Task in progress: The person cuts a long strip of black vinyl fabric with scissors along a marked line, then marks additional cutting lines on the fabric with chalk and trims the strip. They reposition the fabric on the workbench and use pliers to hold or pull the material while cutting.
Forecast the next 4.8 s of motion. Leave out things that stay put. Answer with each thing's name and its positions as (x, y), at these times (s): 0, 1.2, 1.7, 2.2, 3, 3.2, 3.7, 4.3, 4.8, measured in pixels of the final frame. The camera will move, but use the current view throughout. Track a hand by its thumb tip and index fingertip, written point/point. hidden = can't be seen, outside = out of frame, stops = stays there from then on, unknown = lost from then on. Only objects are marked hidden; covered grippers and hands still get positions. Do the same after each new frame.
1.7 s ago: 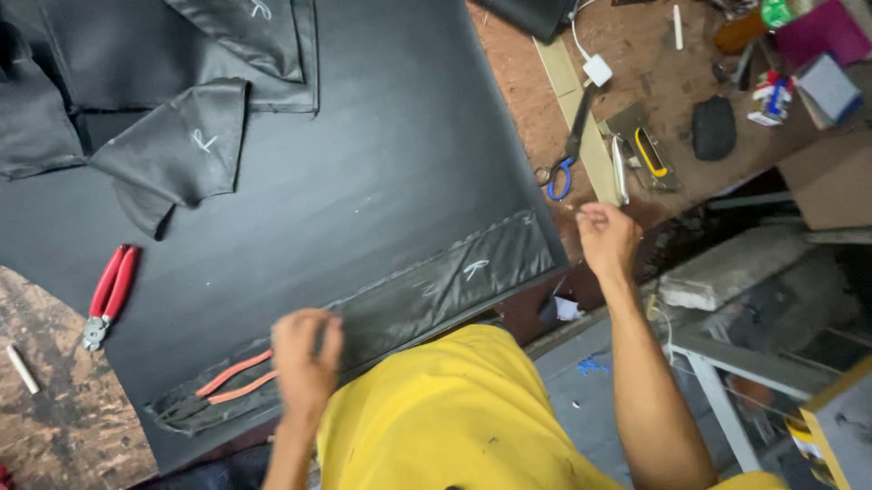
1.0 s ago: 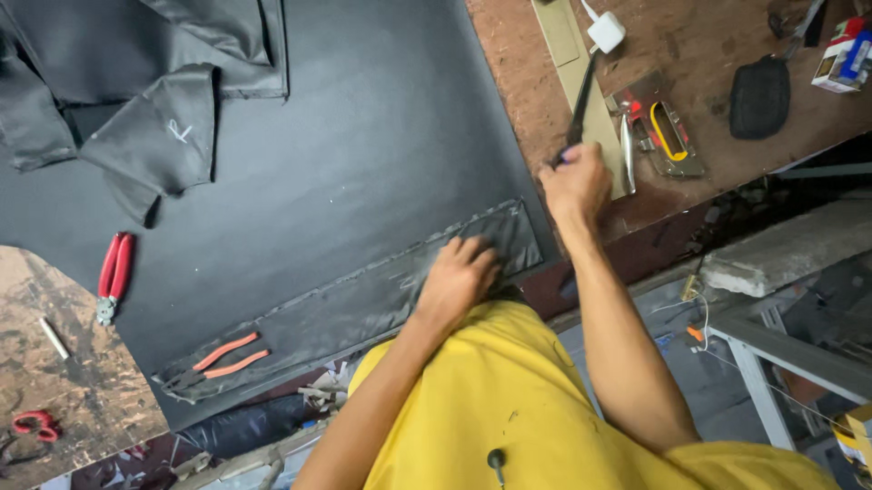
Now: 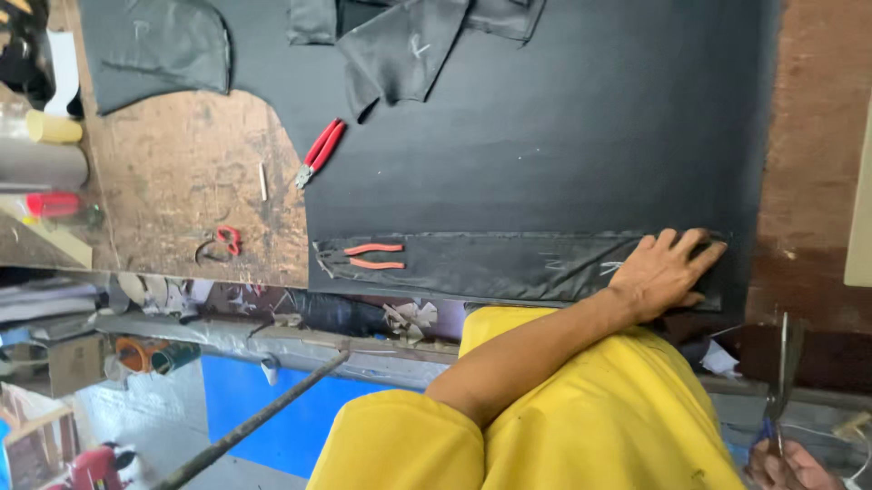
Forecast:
blue-handled scissors: (777, 402) hidden hidden hidden hidden hidden outside stops
red-handled scissors: (214, 241) (201, 236) (197, 236) (224, 242) (463, 272) (679, 277) (770, 370) (743, 411) (736, 405)
left hand: (698, 300)/(724, 242) (246, 233)/(225, 225) (242, 229)/(234, 231) (269, 230)/(235, 233) (481, 319)/(502, 259) (620, 343)/(625, 301) (790, 338)/(797, 327) (676, 291)/(702, 258) (677, 290)/(706, 258)

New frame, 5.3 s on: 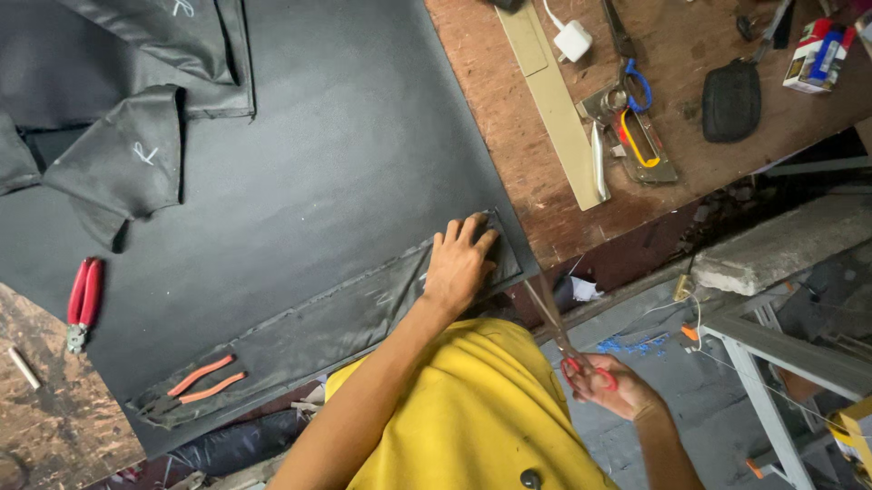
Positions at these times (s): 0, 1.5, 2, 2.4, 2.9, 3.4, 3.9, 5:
red-handled scissors: (561, 338) (559, 321) (559, 320) (559, 317) (556, 312) (552, 301) (550, 291) (543, 276)
right hand: (598, 376)/(570, 372) (578, 364)/(566, 355) (578, 365)/(568, 356) (576, 362)/(566, 355) (571, 353)/(562, 345) (567, 341)/(558, 332) (563, 331)/(554, 321) (560, 313)/(551, 306)

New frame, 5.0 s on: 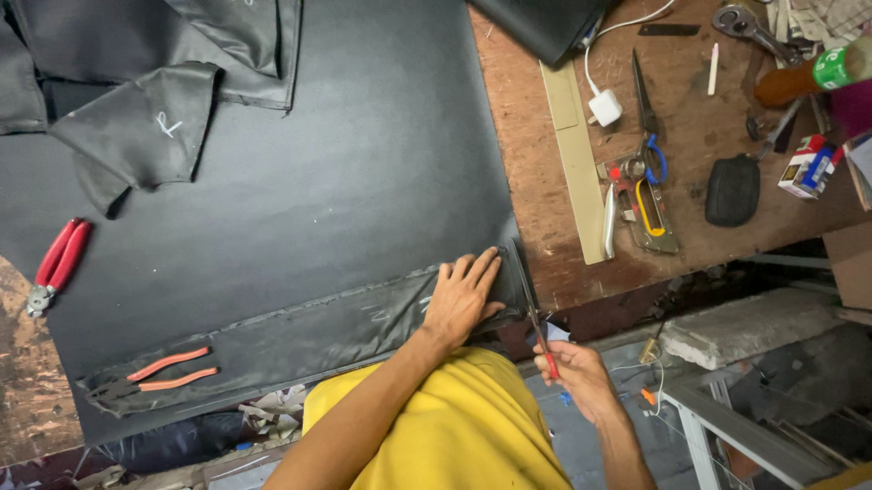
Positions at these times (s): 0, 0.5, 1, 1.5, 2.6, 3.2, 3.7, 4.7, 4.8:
red-handled scissors: (534, 318) (535, 321) (530, 317) (532, 321) (587, 236) (590, 218) stops
left hand: (498, 309)/(495, 256) (497, 310)/(494, 259) (496, 308)/(493, 258) (496, 309)/(492, 258) (509, 295)/(495, 258) (513, 289)/(496, 256) stops
right hand: (546, 358)/(537, 349) (546, 356)/(537, 347) (540, 356)/(532, 348) (547, 363)/(539, 358) (642, 241)/(632, 245) (641, 212)/(628, 216) (643, 214)/(628, 213) (636, 211)/(619, 212) (635, 212)/(619, 214)

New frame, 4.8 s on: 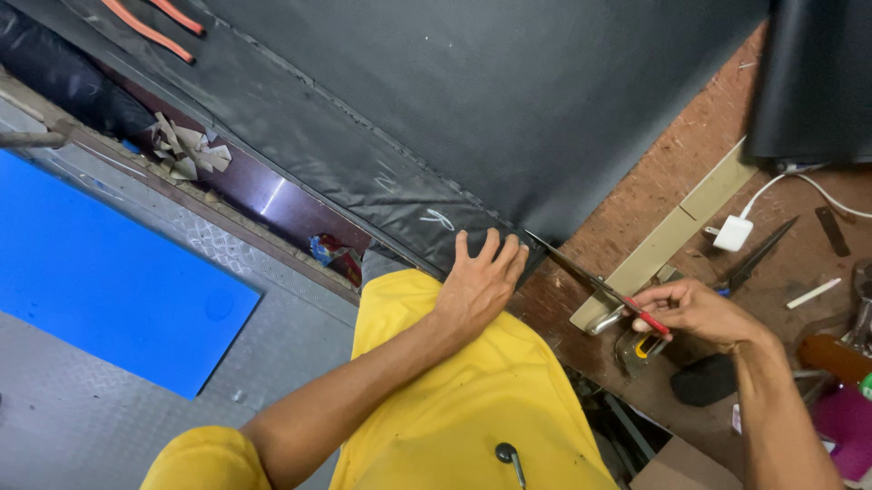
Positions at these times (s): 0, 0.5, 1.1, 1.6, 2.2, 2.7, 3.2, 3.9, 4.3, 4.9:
red-handled scissors: (599, 284) (593, 280) (579, 270) (565, 259) (550, 247) (536, 234) (522, 225) (489, 200) (480, 193) (450, 173)
right hand: (639, 322)/(625, 310) (629, 318)/(619, 306) (614, 310)/(604, 297) (600, 301)/(590, 289) (583, 289)/(574, 275) (568, 275)/(561, 264) (556, 266)/(549, 259) (525, 242)/(521, 238) (514, 233)/(507, 227) (484, 214)/(481, 210)

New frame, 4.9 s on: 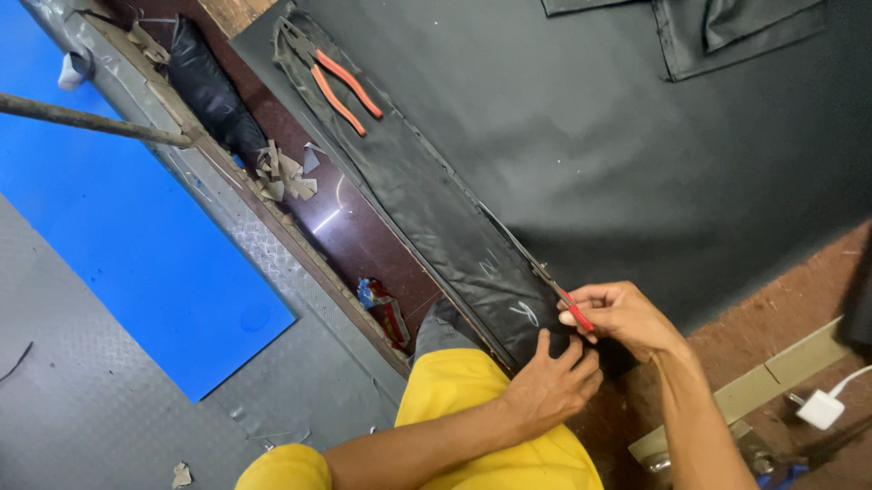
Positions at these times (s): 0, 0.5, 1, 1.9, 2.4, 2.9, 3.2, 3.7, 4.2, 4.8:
red-handled scissors: (541, 271) (545, 274) (661, 368) (667, 390) (645, 399) (620, 378) (588, 331) (555, 282) (592, 318) (546, 273)
red-handled cutting pliers: hidden hidden outside (508, 307) (529, 329) stops
left hand: (581, 396)/(594, 368) (580, 395)/(591, 370) (450, 35)/(454, 5) (507, 286)/(479, 286) (528, 310)/(496, 314) (513, 316)/(499, 295) (488, 267)/(486, 221) (488, 268)/(465, 208) stops
right hand: (567, 318)/(562, 313) (576, 317)/(572, 322) (647, 365)/(642, 359) (674, 457)/(661, 432) (659, 468)/(647, 444) (644, 431)/(632, 413) (613, 382)/(605, 372) (581, 329)/(576, 323) (621, 359)/(614, 356) (576, 318)/(567, 312)

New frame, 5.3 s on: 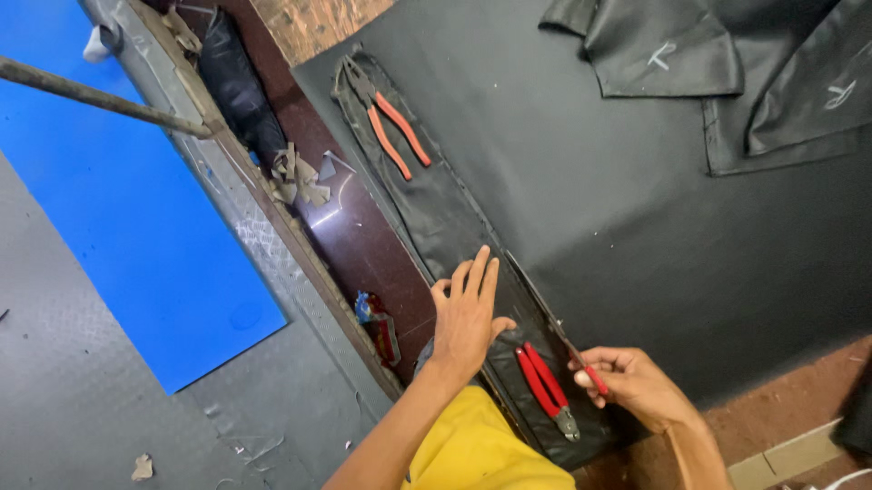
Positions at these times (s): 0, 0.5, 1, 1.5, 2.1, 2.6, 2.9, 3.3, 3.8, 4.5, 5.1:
red-handled scissors: (557, 327) (555, 322) (540, 304) (528, 281) (520, 264) (507, 241) (500, 230) (498, 227) (491, 212) (469, 181) (462, 168)
left hand: (512, 328)/(492, 261) (512, 329)/(493, 262) (512, 330)/(492, 263) (512, 329)/(494, 262) (512, 329)/(494, 262) (513, 329)/(495, 261) (513, 330)/(495, 263) (514, 316)/(503, 275) (519, 306)/(509, 283) (518, 303)/(508, 284) (520, 297)/(510, 286)
right hand: (581, 376)/(571, 370) (573, 370)/(568, 365) (557, 351)/(554, 348) (547, 329)/(543, 325) (535, 306)/(532, 305) (525, 285)/(522, 283) (518, 273)/(514, 271) (515, 271)/(512, 267) (506, 254)/(503, 251) (485, 224)/(485, 222) (475, 208)/(477, 208)

